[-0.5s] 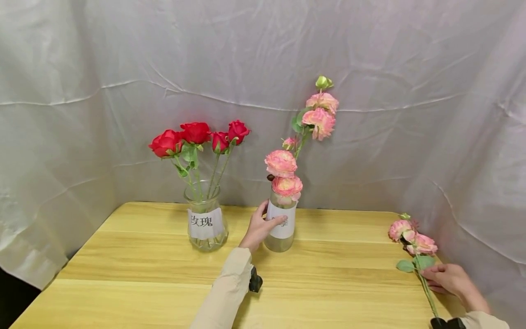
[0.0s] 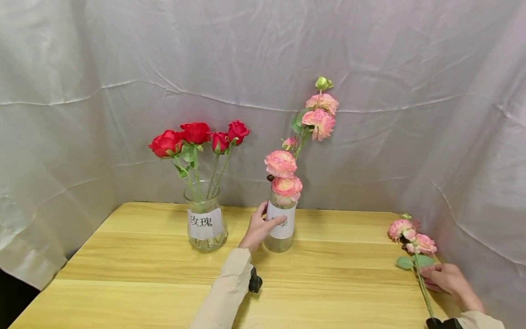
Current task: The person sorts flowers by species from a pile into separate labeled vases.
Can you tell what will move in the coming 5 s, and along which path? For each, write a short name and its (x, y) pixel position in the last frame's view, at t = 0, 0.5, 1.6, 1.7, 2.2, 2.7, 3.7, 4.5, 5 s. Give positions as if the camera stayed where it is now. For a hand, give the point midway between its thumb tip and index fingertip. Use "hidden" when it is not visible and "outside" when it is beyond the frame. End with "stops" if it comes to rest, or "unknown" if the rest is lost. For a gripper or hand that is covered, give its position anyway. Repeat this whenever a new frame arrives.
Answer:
pink flower stem with green bud: (415, 254) (407, 250) (391, 204) (391, 203) (386, 193) (382, 171) (362, 138) (340, 135) (311, 152)
right hand: (419, 275) (408, 270) (385, 228) (382, 225) (371, 210) (364, 188) (339, 153) (316, 159) (298, 177)

